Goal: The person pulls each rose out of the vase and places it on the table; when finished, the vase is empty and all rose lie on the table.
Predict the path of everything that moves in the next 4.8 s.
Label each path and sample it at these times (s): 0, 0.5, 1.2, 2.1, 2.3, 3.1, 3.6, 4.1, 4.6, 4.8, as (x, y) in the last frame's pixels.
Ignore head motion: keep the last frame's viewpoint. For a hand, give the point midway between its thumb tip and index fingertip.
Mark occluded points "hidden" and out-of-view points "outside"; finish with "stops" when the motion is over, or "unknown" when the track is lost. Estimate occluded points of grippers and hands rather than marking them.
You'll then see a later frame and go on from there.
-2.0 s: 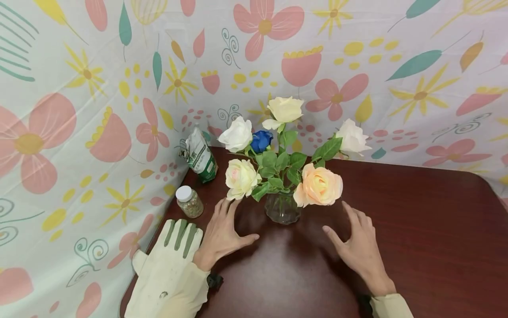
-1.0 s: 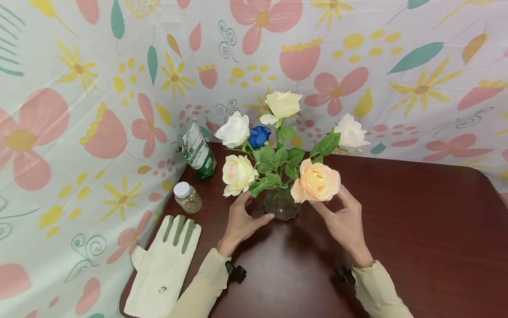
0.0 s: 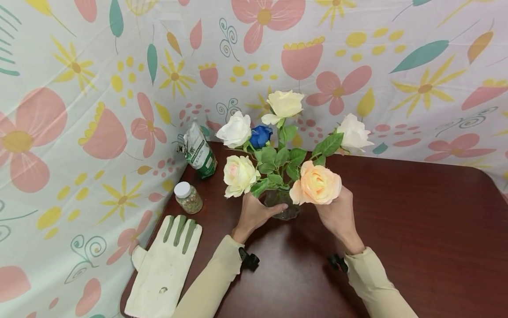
peach rose: (317, 184) (297, 191) (285, 191) (270, 189) (271, 193) (274, 189) (282, 190) (290, 176) (301, 166) (305, 164)
left hand: (290, 194) (289, 194) (288, 192) (285, 194) (284, 193) (285, 194) (286, 190) (281, 184) stops
right hand: (321, 183) (310, 187) (301, 185) (292, 188) (293, 189) (296, 186) (297, 188) (301, 180) (305, 176) (308, 174)

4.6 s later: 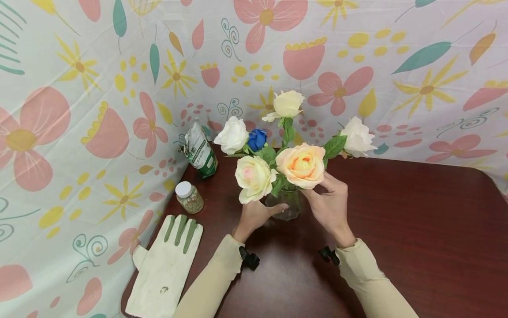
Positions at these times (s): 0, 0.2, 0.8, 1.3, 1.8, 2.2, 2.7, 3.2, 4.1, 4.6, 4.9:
peach rose: (302, 166) (307, 165) (326, 162) (334, 163) (342, 165) (353, 165) (410, 159) (498, 150) (448, 148) (431, 158) (419, 165)
right hand: (306, 176) (309, 175) (320, 172) (326, 166) (331, 164) (344, 160) (373, 154) (426, 152) (425, 170) (425, 183) (425, 188)

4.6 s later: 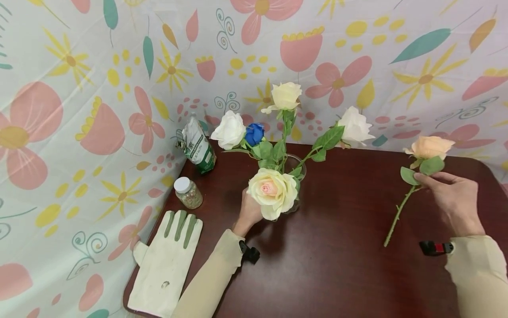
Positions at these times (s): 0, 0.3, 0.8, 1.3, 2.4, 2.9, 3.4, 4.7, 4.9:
peach rose: (429, 149) (419, 157) (421, 164) hidden (419, 170) stops
right hand: (423, 174) (423, 179) (438, 184) unknown

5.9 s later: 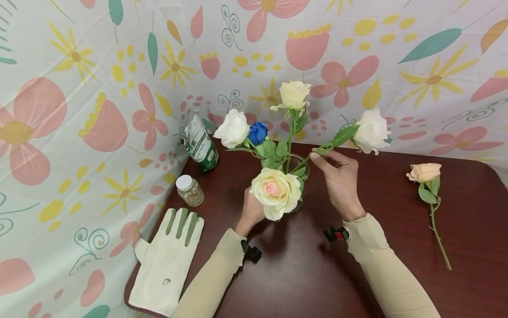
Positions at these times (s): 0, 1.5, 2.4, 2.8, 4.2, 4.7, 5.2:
white rose: (371, 132) (435, 125) (506, 130) outside outside (460, 126) (423, 143)
right hand: (320, 151) (356, 139) (401, 134) (430, 134) (448, 154) (428, 166) (414, 182)

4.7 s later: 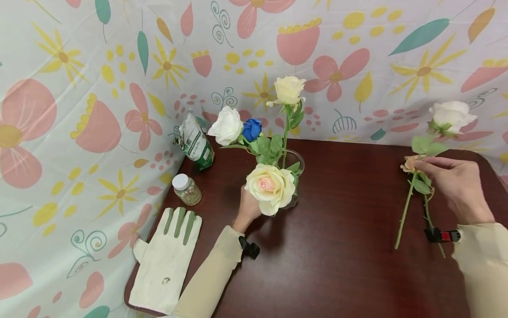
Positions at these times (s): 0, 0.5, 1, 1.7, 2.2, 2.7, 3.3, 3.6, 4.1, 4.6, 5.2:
white rose: (451, 117) (416, 135) (406, 144) (399, 152) (395, 153) (391, 155) stops
right hand: (420, 157) (408, 174) (406, 184) (406, 187) unknown

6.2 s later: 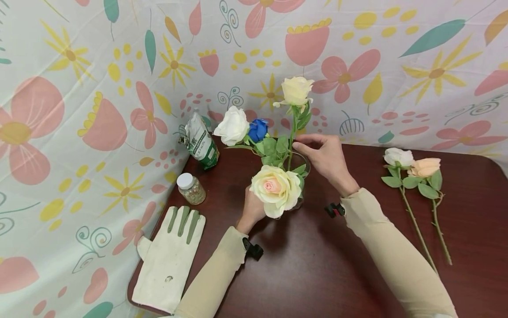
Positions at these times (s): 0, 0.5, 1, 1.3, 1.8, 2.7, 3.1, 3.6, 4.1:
pale yellow rose: (296, 91) (295, 91) (296, 91) (296, 90) (299, 87) (316, 76) (329, 71) (353, 64) (380, 58)
right hand: (302, 142) (298, 142) (301, 142) (302, 141) (302, 139) (309, 132) (315, 129) (325, 124) (339, 120)

